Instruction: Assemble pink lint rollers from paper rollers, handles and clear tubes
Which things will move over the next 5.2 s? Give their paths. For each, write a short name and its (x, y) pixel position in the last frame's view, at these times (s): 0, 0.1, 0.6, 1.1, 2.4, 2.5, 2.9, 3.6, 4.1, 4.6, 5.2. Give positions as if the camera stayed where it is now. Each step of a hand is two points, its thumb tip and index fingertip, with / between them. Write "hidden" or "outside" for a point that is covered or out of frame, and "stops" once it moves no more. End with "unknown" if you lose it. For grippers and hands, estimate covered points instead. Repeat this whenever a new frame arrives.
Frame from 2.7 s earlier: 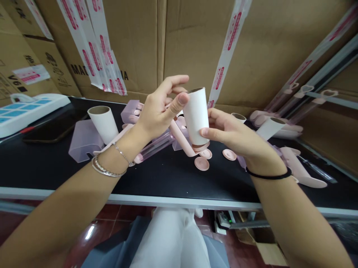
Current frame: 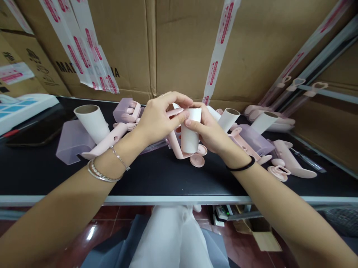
white paper roll: (191, 131) (190, 131) (189, 135) (189, 136) (189, 137) (188, 137) (192, 140) (187, 133) (193, 131) (201, 142) (200, 141)
pink roller frame with clear heart-loop handle: (175, 144) (175, 144) (175, 145) (179, 144) (183, 142) (181, 141) (184, 144) (172, 152) (165, 144) stops
round pink end cap: (202, 150) (202, 150) (202, 150) (202, 150) (204, 147) (205, 147) (212, 107) hidden hidden hidden hidden
left hand: (188, 115)/(192, 106) (188, 114)/(191, 108) (193, 114)/(189, 119) (194, 112)/(187, 120) (191, 130)/(193, 114) (191, 131)/(193, 114) (193, 136)/(196, 116) (189, 113)/(181, 119) (181, 117)/(178, 116) stops
right hand: (183, 122)/(187, 108) (181, 127)/(185, 109) (181, 136)/(183, 118) (183, 138)/(183, 119) unknown

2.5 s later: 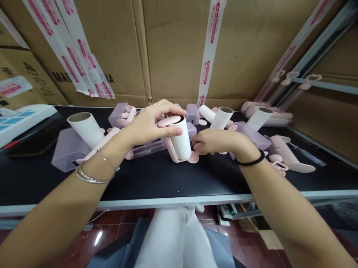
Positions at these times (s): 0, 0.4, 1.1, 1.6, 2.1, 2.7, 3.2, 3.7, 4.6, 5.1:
white paper roll: (181, 138) (185, 141) (180, 135) (186, 133) (193, 143) (193, 142) (193, 140) (213, 111) (185, 120) (185, 119)
pink roller frame with clear heart-loop handle: (169, 144) (171, 147) (159, 156) (155, 148) (155, 149) (155, 150) (155, 151) (159, 175) stops
round pink end cap: (199, 147) (202, 108) hidden hidden hidden hidden hidden hidden (198, 99) (192, 104)
left hand: (183, 133)/(185, 116) (185, 137)/(188, 118) (178, 116)/(173, 122) (172, 120)/(170, 119) (171, 121)/(169, 121) (171, 122)/(170, 121) (171, 123)/(170, 123) (180, 149)/(179, 151) (192, 138)/(184, 116) (189, 135)/(185, 117)
right hand: (191, 143)/(203, 138) (195, 108)/(195, 106) (173, 146)/(175, 135) (175, 131)/(180, 123) (190, 151)/(190, 135) (188, 150)/(190, 134) (188, 148)/(190, 132) (220, 87)/(213, 95) (185, 124)/(188, 94) (185, 128)/(177, 93)

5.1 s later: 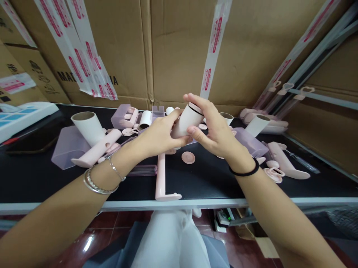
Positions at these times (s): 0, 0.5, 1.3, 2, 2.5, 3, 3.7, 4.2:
white paper roll: (187, 122) (186, 122) (206, 161) (184, 148) (181, 142) (184, 142) (190, 136) (191, 143)
pink roller frame with clear heart-loop handle: (161, 174) (161, 174) (161, 175) (166, 153) (165, 146) (167, 157) (174, 154) hidden
round pink end cap: (196, 109) (192, 107) hidden hidden hidden (174, 121) (184, 110) hidden
left hand: (191, 138)/(187, 120) (186, 136)/(187, 111) (171, 152)/(160, 155) (178, 116)/(180, 130) (182, 112)/(183, 126) (175, 108)/(187, 118) (204, 150)/(194, 105) (194, 172)/(207, 108)
right hand: (188, 131)/(182, 98) (182, 130)/(180, 103) (187, 159)/(187, 142) (170, 144)/(178, 130) (170, 145)/(179, 126) (172, 143)/(180, 127) (181, 128)/(184, 106) (180, 125)/(182, 111)

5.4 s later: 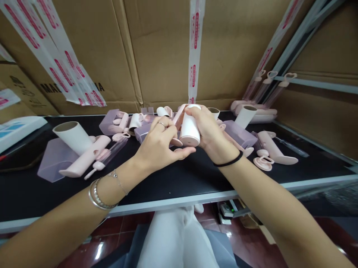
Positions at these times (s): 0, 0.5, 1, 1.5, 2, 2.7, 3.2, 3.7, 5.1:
white paper roll: (191, 126) (191, 124) (191, 123) (192, 124) (194, 121) (196, 123) (181, 121) (170, 116) (185, 128)
pink roller frame with clear heart-loop handle: (178, 119) (177, 115) (177, 115) (183, 115) (185, 108) (182, 109) (170, 104) (179, 90) (197, 116)
round pink end cap: (190, 141) (190, 143) (189, 144) (182, 142) (178, 145) hidden hidden hidden hidden
round pink end cap: hidden hidden hidden hidden hidden (212, 95) (187, 97) (177, 93) (197, 120)
left hand: (190, 147)/(175, 144) (194, 145)/(171, 150) (193, 145)/(177, 151) (199, 153)/(191, 113) (192, 149)/(187, 108) (189, 144)/(172, 106) (181, 141)/(167, 102) (174, 136)/(167, 108) (184, 141)/(178, 110)
right hand: (184, 111)/(189, 110) (184, 108)/(188, 107) (185, 108)/(191, 105) (190, 104)/(200, 101) (197, 100)/(209, 93) (185, 122)/(214, 94) (174, 118)/(189, 91) (184, 107)/(187, 87) (204, 92)/(186, 108)

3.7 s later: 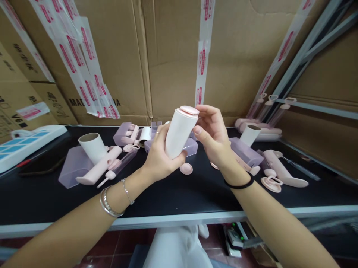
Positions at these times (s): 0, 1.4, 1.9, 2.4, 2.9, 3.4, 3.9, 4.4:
white paper roll: (180, 133) (194, 144) (165, 128) (177, 100) hidden hidden hidden hidden
pink roller frame with clear heart-loop handle: (189, 112) (205, 135) (176, 130) (189, 108) (304, 112) (277, 139) (274, 138) (274, 138)
round pink end cap: (187, 114) (205, 138) hidden hidden hidden hidden hidden hidden
left hand: (183, 151)/(178, 126) (193, 156)/(188, 128) (159, 119)/(154, 109) (152, 117)/(140, 103) (158, 122)/(153, 107) (161, 127)/(159, 115) (162, 129)/(162, 116) (163, 131)/(163, 118)
right hand: (194, 128)/(197, 111) (212, 117)/(196, 127) (187, 145)/(196, 145) (197, 129)/(206, 130) outside (284, 120)/(287, 113) (294, 103)/(304, 96) unknown

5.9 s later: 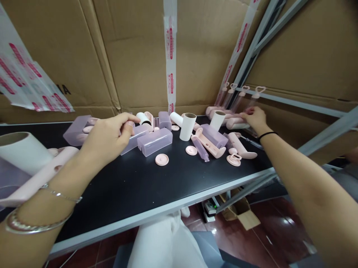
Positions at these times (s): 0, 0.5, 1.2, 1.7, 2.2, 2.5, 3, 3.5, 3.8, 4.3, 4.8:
white paper roll: hidden hidden (150, 121) (142, 121) (139, 132) (135, 132) (131, 133) (128, 132) (132, 136) (140, 136) (252, 95)
pink roller frame with clear heart-loop handle: (238, 121) (223, 121) (163, 118) (154, 114) (154, 122) (150, 122) (148, 125) (144, 127) (148, 131) (153, 126) (259, 84)
translucent purple roller cover: (155, 141) (159, 142) (143, 127) (133, 124) (130, 129) (127, 130) (125, 132) (123, 132) (130, 136) (134, 137) (252, 96)
left hand: (130, 124)/(138, 122) (157, 150)/(155, 132) (144, 124)/(156, 124) (146, 134)/(134, 109) (153, 145)/(144, 124) (152, 143)/(138, 113) (145, 141)/(147, 110) (137, 122)/(144, 114) (134, 113)/(148, 120) (155, 145)/(132, 118) (155, 157)/(158, 136)

